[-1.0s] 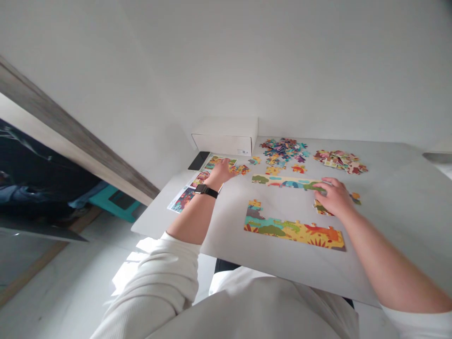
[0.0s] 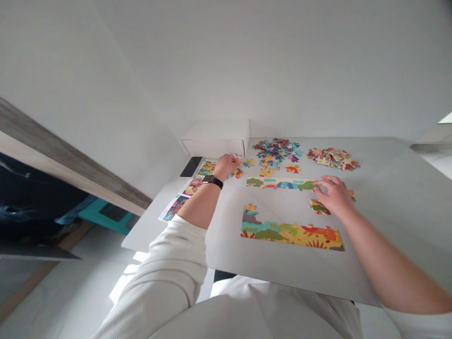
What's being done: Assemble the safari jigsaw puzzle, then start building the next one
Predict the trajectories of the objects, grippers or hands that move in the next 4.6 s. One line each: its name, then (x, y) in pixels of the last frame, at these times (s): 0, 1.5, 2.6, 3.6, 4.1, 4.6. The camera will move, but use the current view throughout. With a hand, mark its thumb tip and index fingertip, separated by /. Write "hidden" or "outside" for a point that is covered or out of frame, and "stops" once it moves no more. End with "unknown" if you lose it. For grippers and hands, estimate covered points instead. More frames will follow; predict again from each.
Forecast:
left hand: (242, 164)/(238, 163) (230, 176)/(228, 167) (234, 173)/(235, 174) (263, 164)/(260, 157) (258, 162)/(257, 155) (263, 163)/(266, 163)

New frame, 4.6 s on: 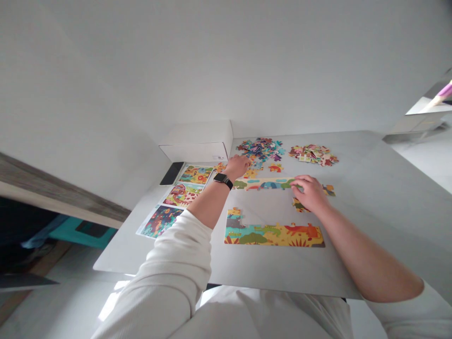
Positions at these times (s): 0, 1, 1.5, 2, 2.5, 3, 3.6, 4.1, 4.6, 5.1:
light blue puzzle piece: hidden hidden hidden hidden hidden (246, 158) (258, 164) (260, 167) stops
left hand: (246, 164)/(250, 165) (245, 166)/(245, 166) (251, 165)/(252, 161) (258, 170)/(256, 158) (256, 164)/(257, 158) (252, 157)/(250, 156) (258, 163)/(256, 162) (244, 169)/(246, 168) (235, 177)/(246, 178) (258, 174)/(261, 173)

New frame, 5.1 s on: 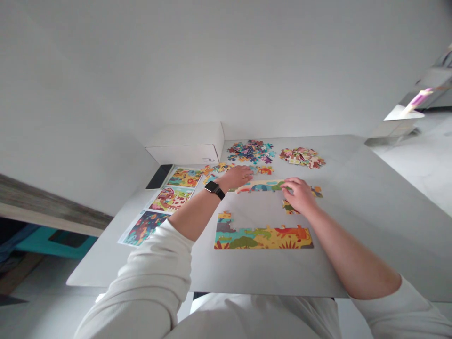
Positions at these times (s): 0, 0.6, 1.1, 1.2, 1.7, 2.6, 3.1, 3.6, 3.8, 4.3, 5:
left hand: (250, 177)/(253, 175) (230, 170)/(236, 165) (212, 182)/(209, 173) (213, 185)/(208, 174) (208, 175)/(202, 167) (211, 184)/(208, 174) (210, 184)/(209, 171) (210, 183)/(207, 171) (207, 180)/(205, 171) (214, 184)/(220, 181) (204, 174)/(199, 164)

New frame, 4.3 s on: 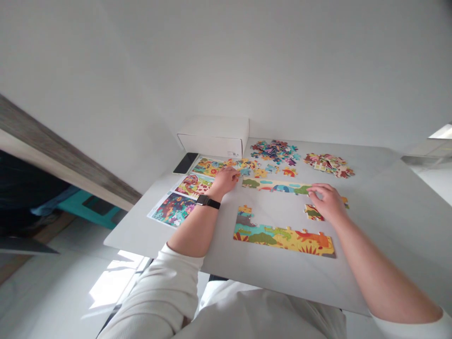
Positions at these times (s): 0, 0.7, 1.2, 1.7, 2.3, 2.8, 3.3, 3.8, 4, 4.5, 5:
brown and orange puzzle edge section: (345, 202) (345, 202) (340, 200) (336, 198) (340, 191) (327, 191) (318, 192) (254, 191) (248, 195) (246, 199) (246, 199)
left hand: (235, 178)/(241, 175) (227, 166)/(223, 156) (228, 168)/(225, 160) (232, 168)/(230, 164) (243, 166)/(242, 162) (256, 185)/(254, 182) (251, 180)/(249, 177) (244, 179)/(243, 175) (244, 188)/(242, 184) (243, 203)/(240, 194) (243, 204)/(240, 196)
right hand: (311, 191)/(307, 191) (310, 192)/(306, 191) (316, 189)/(311, 189) (342, 202)/(340, 195) (339, 193)/(342, 187) (322, 191)/(326, 188) (312, 194)/(316, 184) (257, 194)/(254, 187) (250, 198)/(247, 191) (250, 199)/(247, 194) (254, 202)/(254, 196)

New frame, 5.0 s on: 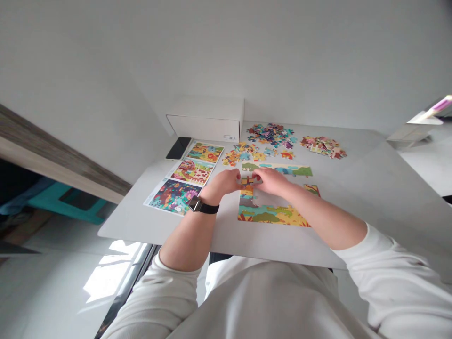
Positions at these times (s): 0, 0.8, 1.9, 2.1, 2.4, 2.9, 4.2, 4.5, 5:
puzzle strip with sky and trees: (277, 169) (277, 169) (277, 174) (277, 174) (277, 175) (285, 173) (289, 173) (291, 173) (277, 175)
left hand: (243, 187)/(239, 180) (248, 180)/(246, 166) (247, 182)/(248, 176) (246, 182)/(247, 177) (247, 182)/(247, 178) (247, 183)/(246, 176) (247, 183)/(247, 175) (248, 183)/(248, 178) (254, 184)/(257, 176)
right hand: (254, 185)/(254, 180) (306, 174)/(303, 174) (305, 178)/(302, 181) (305, 178)/(303, 181) (300, 176)/(297, 174) (254, 177)/(248, 170) (252, 178)/(249, 175) (260, 172)/(251, 170) (307, 177)/(300, 174)

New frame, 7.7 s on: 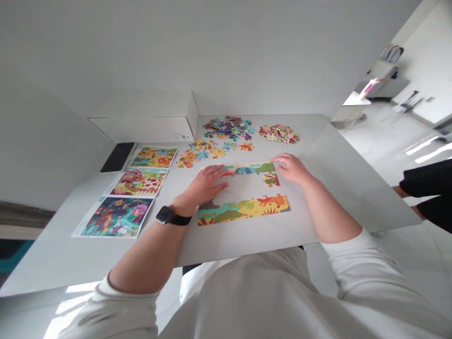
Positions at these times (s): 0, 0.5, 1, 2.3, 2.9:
right hand: (277, 166)/(269, 163) (274, 186)/(273, 175) (274, 186)/(273, 176) (274, 183)/(274, 177) (274, 179)/(268, 173)

